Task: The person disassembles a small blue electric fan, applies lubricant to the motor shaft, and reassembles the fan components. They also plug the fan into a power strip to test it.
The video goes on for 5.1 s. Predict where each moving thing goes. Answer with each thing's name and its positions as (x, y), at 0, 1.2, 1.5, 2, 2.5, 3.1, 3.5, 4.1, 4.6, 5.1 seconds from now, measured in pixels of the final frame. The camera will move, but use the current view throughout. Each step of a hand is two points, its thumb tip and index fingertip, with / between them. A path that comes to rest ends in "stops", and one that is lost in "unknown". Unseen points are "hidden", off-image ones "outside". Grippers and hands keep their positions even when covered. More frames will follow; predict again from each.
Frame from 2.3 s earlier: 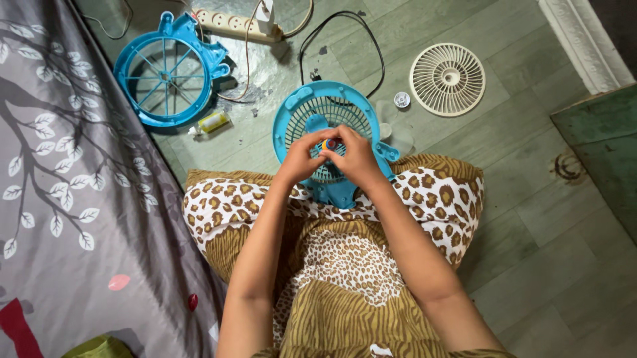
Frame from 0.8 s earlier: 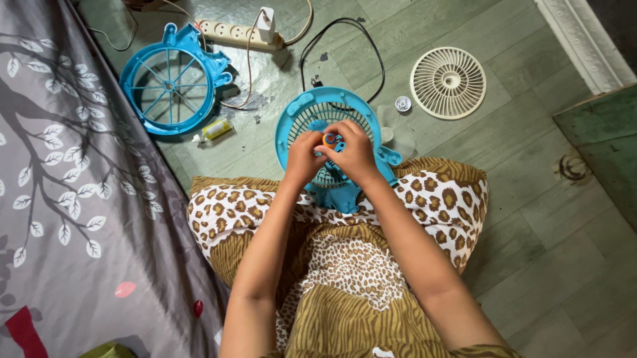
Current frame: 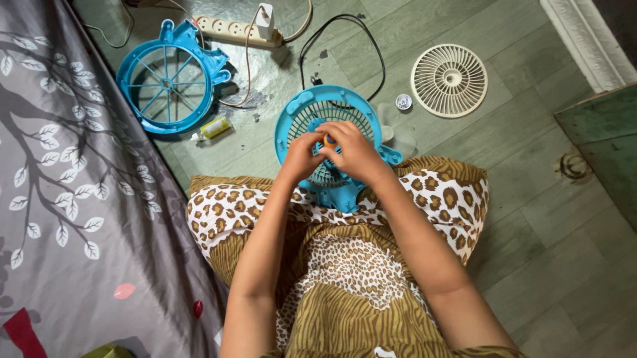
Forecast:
right hand: (323, 150)/(320, 130) (323, 146)/(326, 124) (328, 146)/(320, 124) (324, 143)/(331, 121) (325, 143)/(320, 117) (328, 140)/(315, 123) (325, 137)/(318, 113) (323, 144)/(315, 119) (318, 142)/(314, 120) (318, 137)/(324, 116)

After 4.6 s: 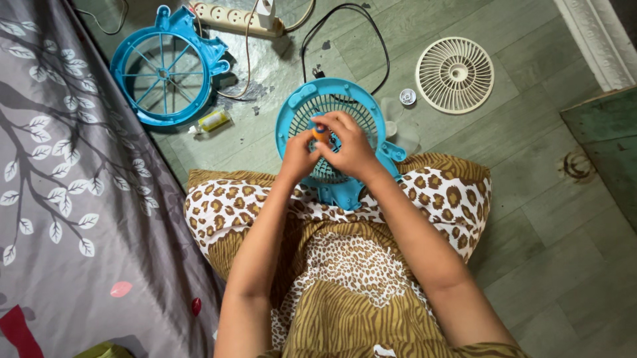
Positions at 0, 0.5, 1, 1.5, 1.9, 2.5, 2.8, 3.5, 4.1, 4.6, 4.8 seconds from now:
orange-handled screwdriver: (320, 135) (336, 136) (322, 133) (328, 131) (329, 133) (331, 134) (325, 133) (323, 134) (323, 134) (331, 130) (326, 130)
left hand: (327, 147)/(325, 133) (331, 149)/(331, 133) (324, 144)/(320, 131) (325, 151)/(328, 145) stops

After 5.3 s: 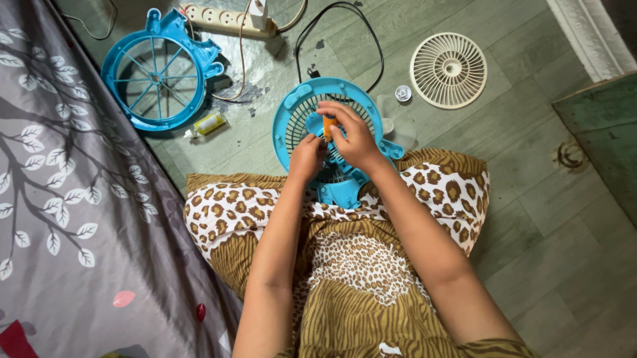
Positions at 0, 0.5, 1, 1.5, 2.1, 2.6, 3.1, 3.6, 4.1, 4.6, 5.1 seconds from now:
orange-handled screwdriver: (327, 127) (331, 123) (335, 122) (335, 124) (446, 86) (476, 112) (461, 112) (449, 105) (372, 133) (377, 144) (365, 151)
left hand: (324, 150)/(324, 148) (324, 149)/(325, 148) (325, 150)/(324, 147) (328, 150)/(323, 147) (356, 122)/(355, 117) (405, 95)/(404, 93) (407, 100)/(404, 97) (390, 76)/(389, 72) (316, 144)/(305, 124) (343, 163)/(323, 128) (344, 166)/(330, 124)
right hand: (329, 129)/(321, 113) (326, 129)/(325, 108) (329, 125)/(335, 99) (327, 129)/(330, 102) (473, 85)/(496, 71) (499, 116)/(514, 114) (484, 114)/(496, 111) (469, 106)/(477, 98) (364, 133)/(374, 121) (369, 143)/(380, 133) (357, 156)/(365, 142)

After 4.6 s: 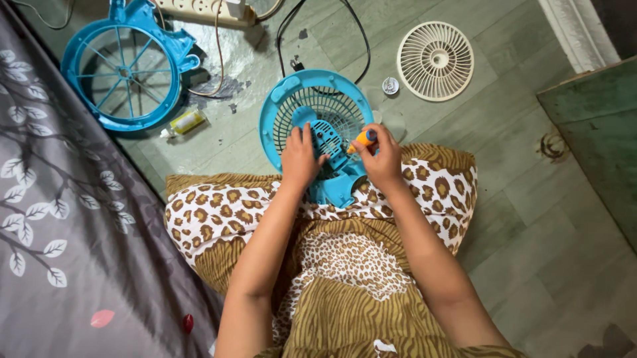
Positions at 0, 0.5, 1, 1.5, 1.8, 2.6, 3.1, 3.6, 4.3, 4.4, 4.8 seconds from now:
orange-handled screwdriver: (362, 141) (350, 149) (345, 154) (346, 155) (347, 152) (347, 158) (358, 146) (348, 151) (345, 153) stops
left hand: (327, 158)/(306, 123) (329, 163)/(313, 119) (329, 163)/(313, 120) (329, 163)/(314, 122) (329, 163)/(314, 123) (328, 163)/(314, 124) (328, 165)/(315, 122) (328, 166)/(314, 124) (328, 166)/(314, 123) (329, 165)/(316, 122) (345, 164)/(343, 125)
right hand: (354, 141)/(365, 130) (343, 154)/(350, 140) (341, 164)/(342, 147) (342, 164)/(345, 149) (339, 161)/(346, 146) (346, 165)/(341, 154) (355, 155)/(355, 141) (342, 160)/(343, 146) (341, 163)/(347, 150) (339, 163)/(352, 149) (346, 157)/(342, 143)

